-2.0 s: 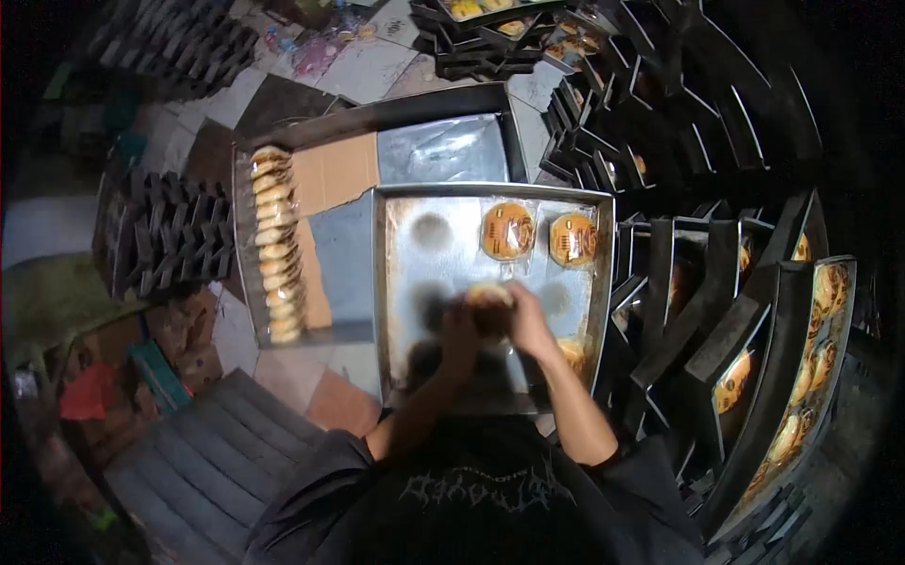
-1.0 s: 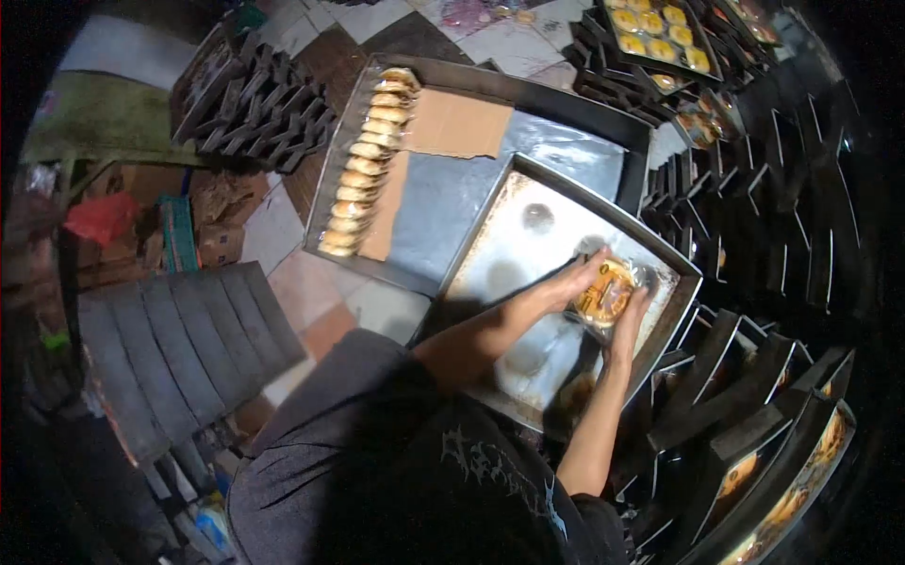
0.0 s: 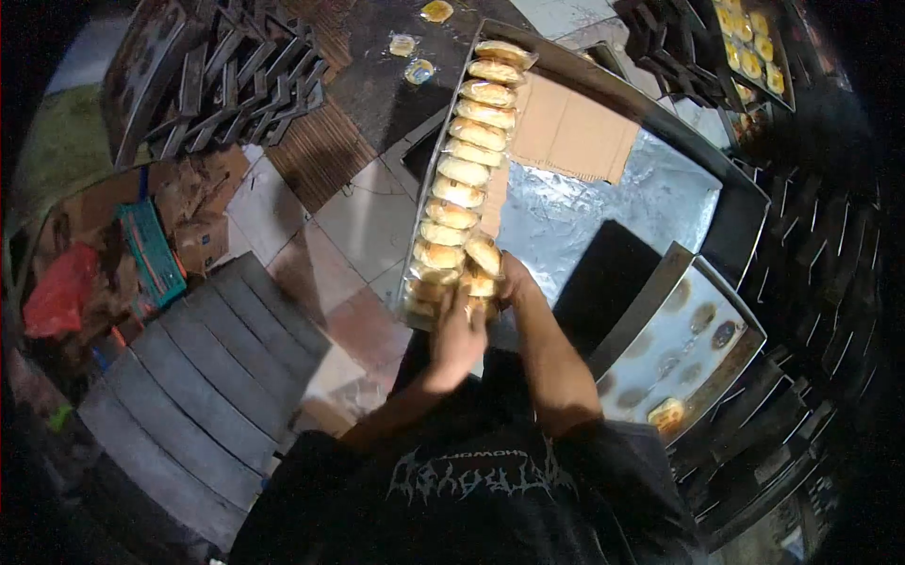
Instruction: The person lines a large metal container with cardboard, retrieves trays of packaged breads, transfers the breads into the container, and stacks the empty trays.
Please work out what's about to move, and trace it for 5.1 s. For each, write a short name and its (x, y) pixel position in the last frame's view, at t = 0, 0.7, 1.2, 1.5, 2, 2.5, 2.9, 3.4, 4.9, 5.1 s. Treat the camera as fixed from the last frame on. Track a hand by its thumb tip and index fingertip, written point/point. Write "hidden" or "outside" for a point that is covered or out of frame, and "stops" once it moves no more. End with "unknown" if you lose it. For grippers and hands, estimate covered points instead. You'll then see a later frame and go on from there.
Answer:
metal baking tray: (682, 350) (682, 350) (682, 350) (682, 350) (682, 350) (682, 350) (682, 350) (666, 359) (107, 82) (121, 71)
bunch of packaged breads: (479, 271) (494, 297) (475, 291) stops
single packaged bread: (666, 415) (666, 415) (666, 415) (668, 406) (604, 306) (493, 240) (483, 254) (489, 242) stops
left hand: (482, 298)/(473, 283) (512, 258)/(514, 252) (536, 261)/(517, 256) (513, 308)/(503, 287) (445, 284)/(444, 270) (383, 258)/(384, 249) (454, 261)/(457, 247) (600, 366)/(581, 329) (118, 137)/(130, 136) (193, 233)/(200, 211)
right hand: (491, 244)/(478, 248) (526, 252)/(509, 245) (668, 408)/(673, 396) (663, 413)/(692, 407) (616, 299)/(615, 274) (480, 218)/(493, 215) (481, 221)/(478, 216) (661, 456)/(653, 455) (566, 496)/(557, 474) outside/(663, 564)

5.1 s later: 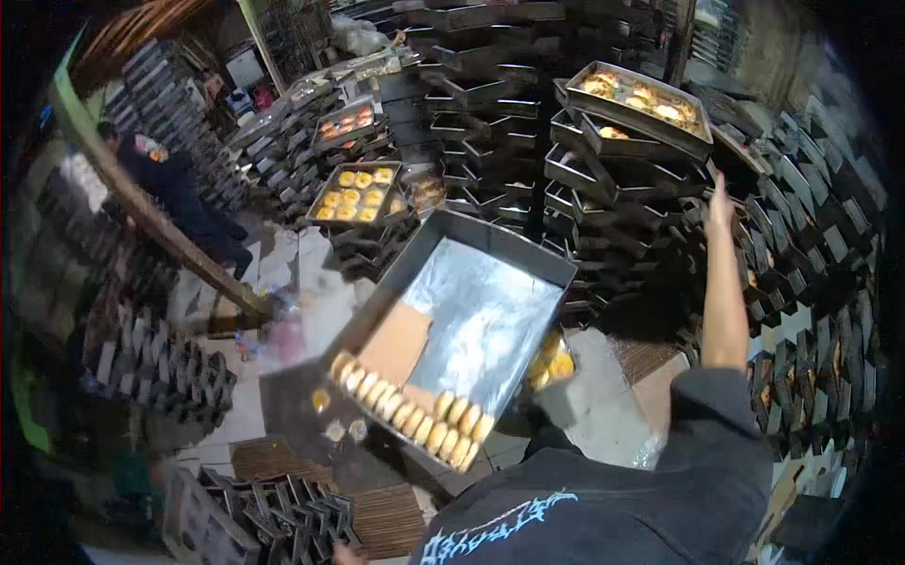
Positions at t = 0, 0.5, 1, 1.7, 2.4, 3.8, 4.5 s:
metal baking tray: (639, 106) (646, 108) (633, 262) (532, 266) (514, 264) stops
bunch of packaged breads: hidden hidden (619, 348) (619, 348) (566, 260) (478, 205) (376, 354)
left hand: (321, 529)/(319, 528) (515, 422)/(505, 420) (578, 334)/(562, 320) (518, 302)/(511, 304) (552, 293)/(551, 298) (462, 228)/(465, 233) (371, 353)/(393, 360)
right hand: (719, 175)/(709, 191) (701, 148)/(698, 148) (742, 337)/(735, 328) (585, 290)/(583, 293) (561, 270)/(567, 269) (477, 214)/(471, 230) (384, 333)/(384, 352)

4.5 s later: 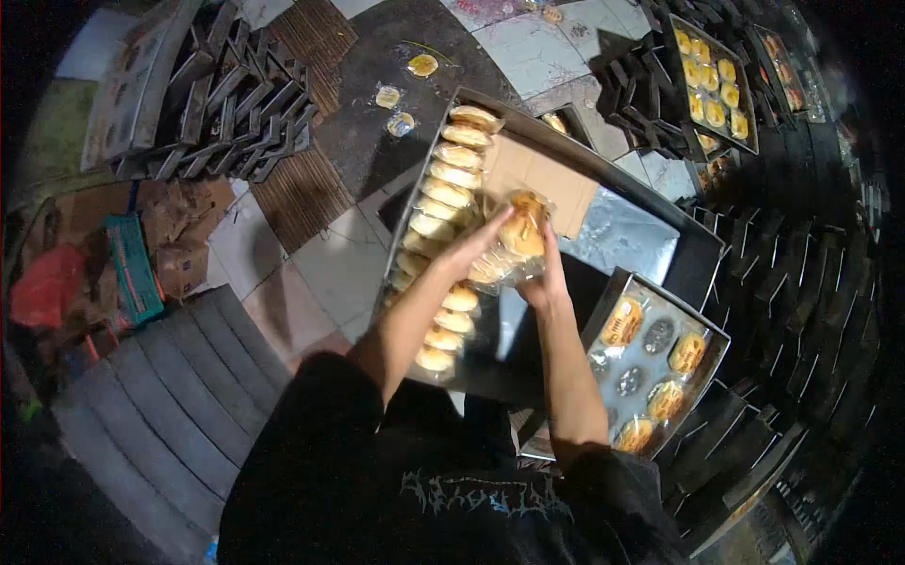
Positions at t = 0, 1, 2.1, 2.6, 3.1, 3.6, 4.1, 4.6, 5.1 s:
bunch of packaged breads: (512, 237) (481, 215) (474, 259) stops
bunch of packaged breads: (622, 322) hidden (675, 349) (678, 398) (661, 447) (658, 447) (529, 175) (505, 167) (502, 169)
left hand: (511, 212)/(506, 226) (494, 248)/(479, 211) (689, 336)/(681, 333) (690, 388)/(688, 388) (674, 445)/(667, 438) (660, 456)/(647, 424) (530, 140)/(539, 159) (533, 223)/(519, 186) (533, 200)/(527, 164)
right hand: (550, 223)/(516, 219) (480, 184)/(483, 184) (700, 358)/(694, 355) (700, 408)/(694, 402) (690, 455)/(683, 438) (682, 453)/(666, 438) (562, 153)/(534, 154) (565, 150)/(550, 156) (549, 167)/(546, 158)

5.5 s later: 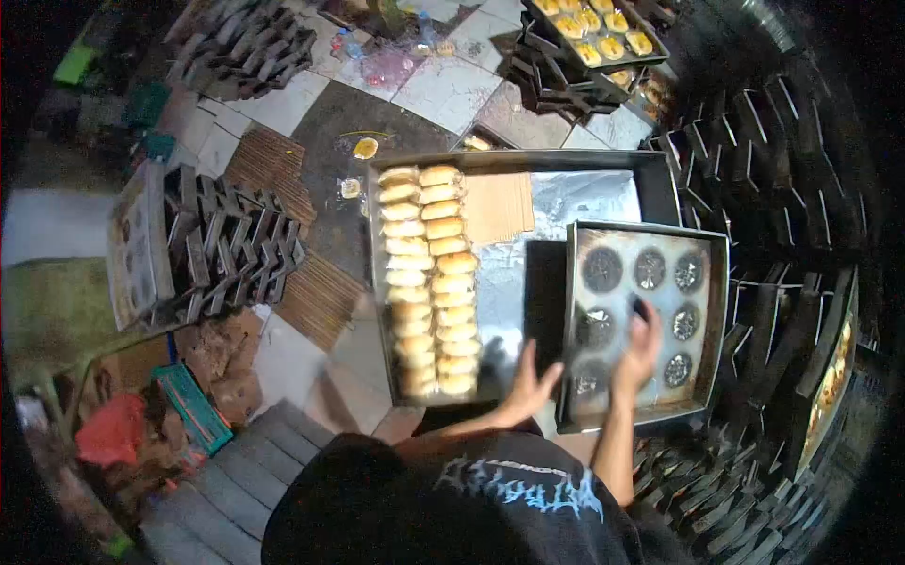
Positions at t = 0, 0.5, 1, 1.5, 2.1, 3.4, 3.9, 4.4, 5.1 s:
metal baking tray: (643, 325) (538, 337) (109, 298) (128, 256) (120, 245) stops
metal baking tray: (830, 374) (830, 374) (830, 374) (830, 374) (830, 374) (711, 430) (599, 380) (671, 332) (655, 315)
bunch of packaged breads: hidden hidden hidden hidden hidden hidden hidden (630, 394) (678, 349)
left hand: (558, 357)/(530, 331) (430, 430)/(411, 395) (124, 372)/(109, 359) (119, 322)/(119, 321) (326, 376)/(324, 372) (592, 511)/(603, 494) (519, 349)/(524, 342) (622, 376)/(612, 360) (666, 337)/(634, 333)
right hand: (630, 315)/(639, 300) (627, 448)/(621, 421) (169, 368)/(184, 330) (495, 410)/(492, 403) (477, 237)/(459, 237) outside/(576, 540) (670, 443)/(657, 419) (691, 416)/(691, 413) (693, 337)/(694, 333)

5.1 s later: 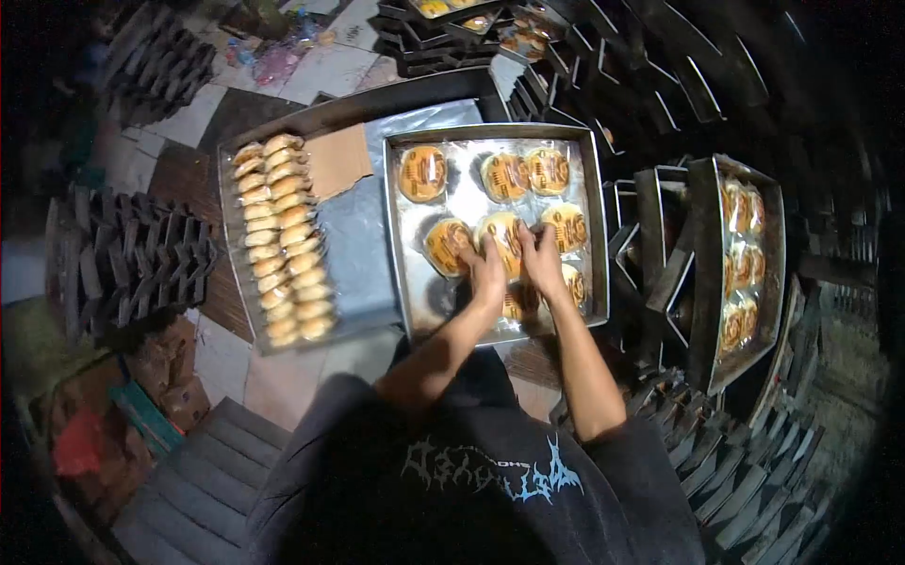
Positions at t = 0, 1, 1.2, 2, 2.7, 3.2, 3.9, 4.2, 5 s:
bunch of packaged breads: (502, 244) (582, 276) (608, 253) (450, 251) (329, 276) (329, 271) (341, 288) stops
bunch of packaged breads: (518, 302) (518, 302) (518, 302) (518, 302) (518, 302) (518, 302) (503, 304) (476, 244) (549, 152)
left hand: (484, 234)/(461, 242) (556, 262)/(573, 268) (577, 240)/(593, 248) (400, 244)/(417, 220) (332, 293)/(317, 285) (347, 289)/(332, 262) (502, 299)/(515, 303) (446, 249)/(446, 255) (525, 115)/(546, 135)
right hand: (524, 230)/(535, 230) (602, 263)/(594, 261) (618, 244)/(616, 224) (472, 233)/(457, 238) (333, 248)/(335, 262) (322, 233)/(330, 236) (500, 278)/(509, 278) (479, 224)/(482, 224) (563, 131)/(565, 138)

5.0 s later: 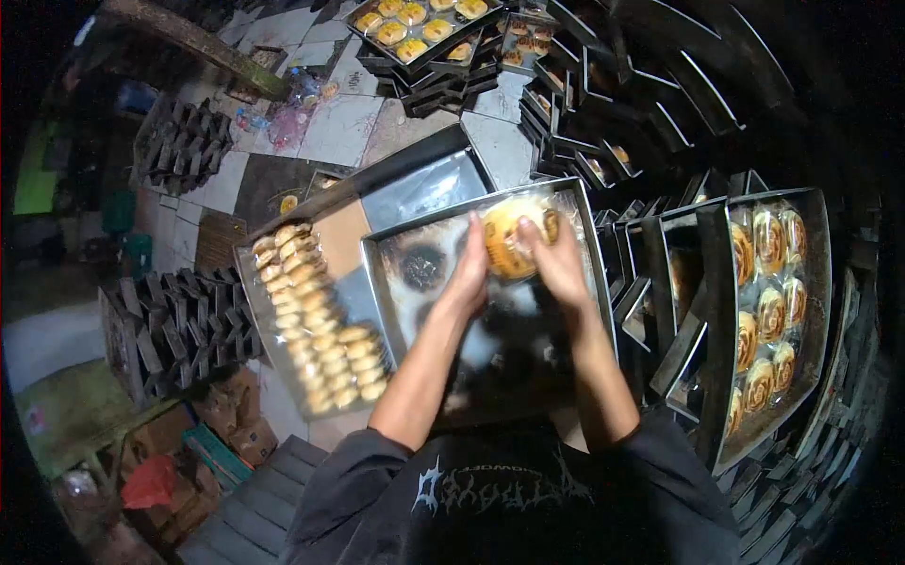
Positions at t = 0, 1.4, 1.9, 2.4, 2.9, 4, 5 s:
metal baking tray: (488, 304) (488, 304) (488, 304) (389, 374) (104, 423) hidden (114, 447)
metal baking tray: (764, 318) (764, 318) (764, 318) (764, 318) hidden (771, 329) (390, 406)
bunch of packaged breads: (518, 236) (344, 289) (321, 295) (333, 319) (333, 319) (333, 319) hidden
left hand: (473, 208)/(513, 214) (344, 315)/(327, 299) (342, 303)/(317, 284) (323, 405)/(320, 385) (145, 465)/(137, 454) (203, 404)/(188, 405) (367, 456)/(374, 444)
right hand: (524, 216)/(538, 210) (347, 259)/(352, 261) (305, 262)/(314, 250) (547, 461)/(553, 432) (110, 371)/(95, 362) (745, 403)/(741, 417) (547, 371)/(574, 338)

